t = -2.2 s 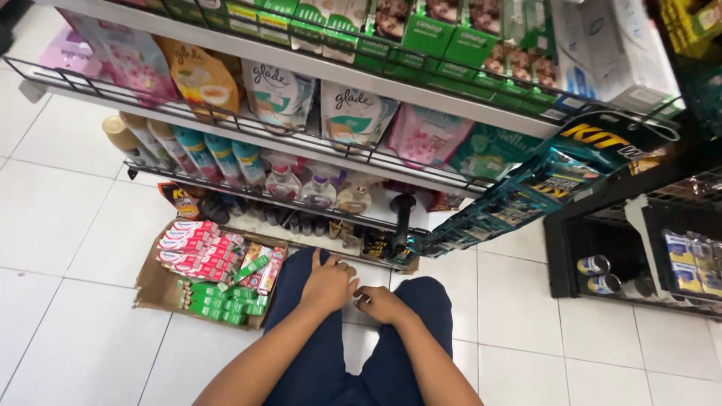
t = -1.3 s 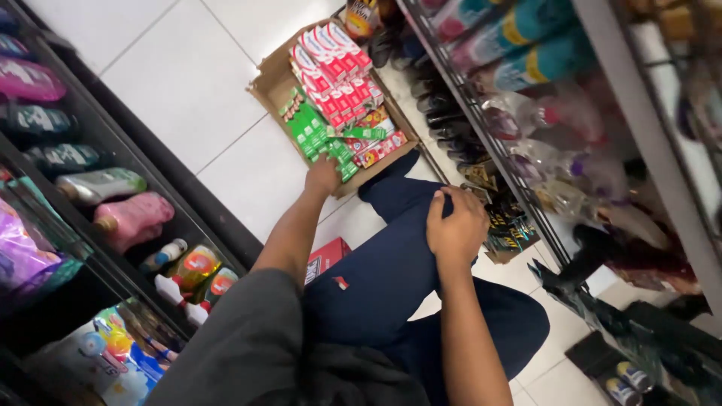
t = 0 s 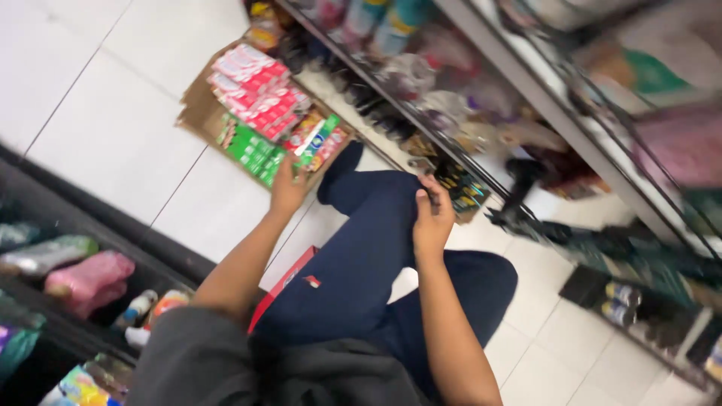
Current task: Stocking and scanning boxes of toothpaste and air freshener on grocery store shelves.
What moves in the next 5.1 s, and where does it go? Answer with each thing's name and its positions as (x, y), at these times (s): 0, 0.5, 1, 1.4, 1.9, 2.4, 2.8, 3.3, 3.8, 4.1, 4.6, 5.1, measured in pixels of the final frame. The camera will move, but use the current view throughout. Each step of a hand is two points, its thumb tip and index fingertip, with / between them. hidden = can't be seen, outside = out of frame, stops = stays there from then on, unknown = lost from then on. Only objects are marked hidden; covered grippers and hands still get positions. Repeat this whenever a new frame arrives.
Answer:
green Closeup toothpaste box: (315, 142) (437, 202) (419, 218) (423, 221) (418, 212) (419, 213) (418, 213) (432, 217) (435, 227) (435, 227) (445, 231) (503, 235)
black handheld barcode scanner: (519, 186) (519, 186) (482, 246) (479, 258) (463, 283) (465, 286) (469, 287) (530, 244) (542, 206) (551, 216) (580, 228) (580, 228)
left hand: (305, 168)/(298, 158) (420, 161)/(416, 141) (433, 182)/(445, 196) (429, 174)/(440, 196) (427, 173)/(435, 187) (428, 173)/(435, 186) (426, 172)/(434, 185) (442, 181)/(450, 191) (450, 191)/(455, 202) (446, 191)/(452, 201) (446, 201)/(450, 206) (507, 238)/(512, 214)
right hand: (422, 190)/(422, 182) (529, 219)/(504, 211) (457, 272)/(470, 248) (457, 269)/(471, 253) (460, 290)/(459, 269) (458, 289)/(455, 271) (459, 289)/(458, 269) (495, 249)/(503, 238) (514, 210)/(526, 198) (510, 227)/(537, 222) (430, 279)/(451, 248) (474, 301)/(510, 275)

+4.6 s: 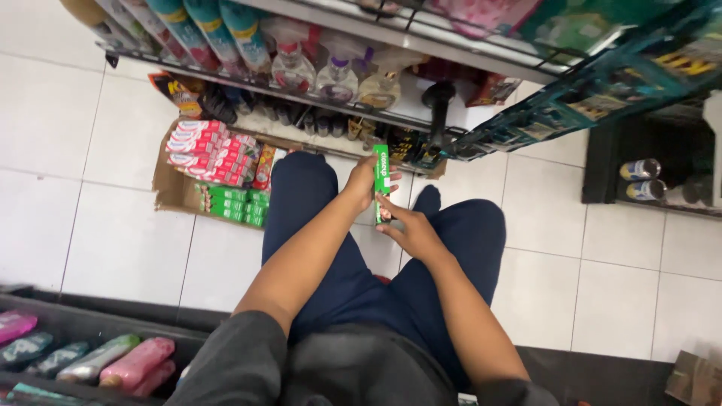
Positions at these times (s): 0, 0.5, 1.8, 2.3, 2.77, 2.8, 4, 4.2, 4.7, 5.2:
green Closeup toothpaste box: (382, 183) (391, 158) outside outside hidden hidden outside outside hidden hidden
left hand: (375, 156)/(385, 158) (384, 154)/(392, 131) unknown
right hand: (378, 232)/(379, 194) (390, 227)/(400, 185) outside outside outside outside outside outside outside (282, 215)/(279, 193)

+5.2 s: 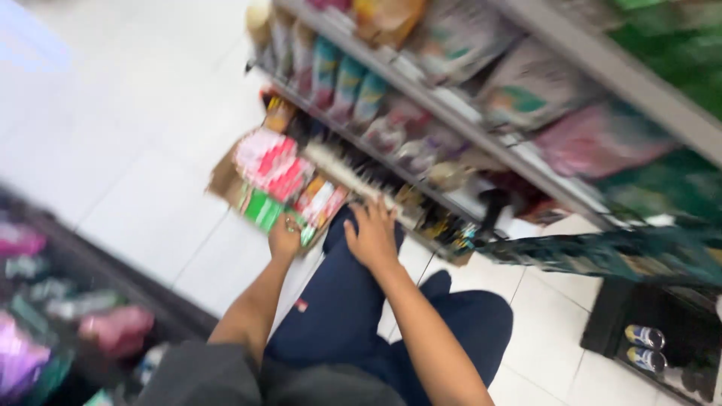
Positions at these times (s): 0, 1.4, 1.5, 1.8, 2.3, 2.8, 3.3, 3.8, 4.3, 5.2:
green Closeup toothpaste box: hidden (280, 215) (280, 215) (275, 212) (277, 208) (284, 214) (354, 197) (449, 253) (431, 241) (428, 233)
left hand: (295, 224)/(291, 216) (305, 216)/(301, 217) (302, 214)/(300, 216) (299, 214)/(295, 212) (302, 209)/(295, 208) (302, 219)/(298, 224) (338, 239)/(331, 239) (439, 245)/(434, 235) (428, 233)/(428, 238) (423, 224)/(429, 232)
right hand: (348, 224)/(354, 206) (331, 200)/(333, 204) (330, 199)/(332, 203) (332, 198)/(333, 202) (335, 196)/(336, 200) (346, 199)/(350, 201) (385, 227)/(388, 208) (436, 272)/(441, 256) (426, 284)/(439, 250) (504, 243)/(488, 239)

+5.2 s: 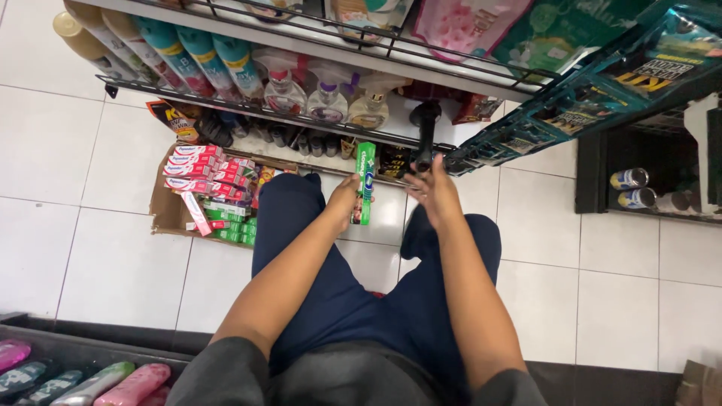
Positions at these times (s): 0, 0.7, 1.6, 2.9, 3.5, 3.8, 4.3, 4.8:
green Closeup toothpaste box: (363, 183) (367, 185) (357, 180) (360, 180) (372, 185) (377, 188) (383, 188) (410, 184)
black handheld barcode scanner: (425, 130) (404, 194) (387, 225) (405, 192) (430, 123) (429, 125) (431, 114) (431, 114)
left hand: (356, 175)/(367, 179) (360, 178)/(372, 180) (360, 184)/(348, 171) (361, 180)/(358, 173) (369, 180)/(381, 188) (374, 188)/(382, 189) (381, 188)/(385, 189) (400, 176)/(397, 161)
right hand: (433, 159)/(423, 160) (400, 232)/(400, 197) (402, 238)/(395, 221) (405, 212)/(406, 200) (425, 143)/(430, 127) (423, 144)/(439, 127) (393, 216)/(414, 185) (404, 220)/(415, 190)

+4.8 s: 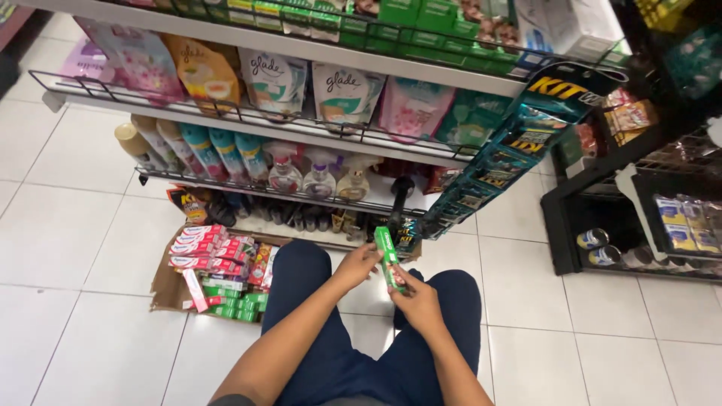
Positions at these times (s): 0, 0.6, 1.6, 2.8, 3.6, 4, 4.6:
green Closeup toothpaste box: (390, 259) (447, 248) (483, 12) (513, 11) (509, 10) (509, 7) hidden
left hand: (382, 255)/(380, 244) (407, 224)/(402, 218) (415, 27)/outside (421, 38)/outside (418, 41)/outside (417, 41)/outside (366, 205)/(365, 175)
right hand: (388, 291)/(395, 265) (457, 277)/(457, 254) (484, 48)/(496, 13) (488, 48)/(481, 26) (489, 41)/(493, 16) (486, 40)/(483, 26) (462, 126)/(454, 125)

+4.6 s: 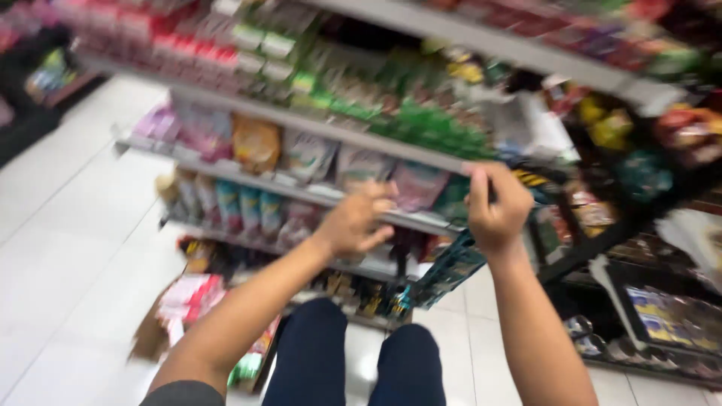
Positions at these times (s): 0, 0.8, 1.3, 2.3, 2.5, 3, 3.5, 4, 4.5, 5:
white and green toothpaste box: (207, 332) (207, 332) (181, 350) (230, 318) (245, 286) (329, 268) (361, 290) (360, 287) (361, 287) (353, 284)
black handheld barcode scanner: (400, 250) (400, 250) (400, 250) (400, 250) (400, 250) (415, 290) (400, 339) (396, 337) (391, 340) (386, 344)
left hand: (389, 233)/(390, 208) (253, 381)/(241, 375) (242, 356)/(228, 355) (249, 361)/(253, 354) (262, 339)/(261, 321) (335, 327)/(337, 299) (354, 335)/(362, 318) (359, 331)/(349, 323) (363, 334)/(350, 323) (353, 319)/(345, 317)
right hand: (471, 171)/(465, 171) (295, 315)/(293, 310) (284, 312)/(281, 308) (374, 301)/(376, 302) (408, 282)/(400, 291) (409, 323)/(406, 308) (407, 361)/(398, 337) (405, 356)/(398, 337) (404, 358)/(393, 338) (399, 364)/(389, 347)

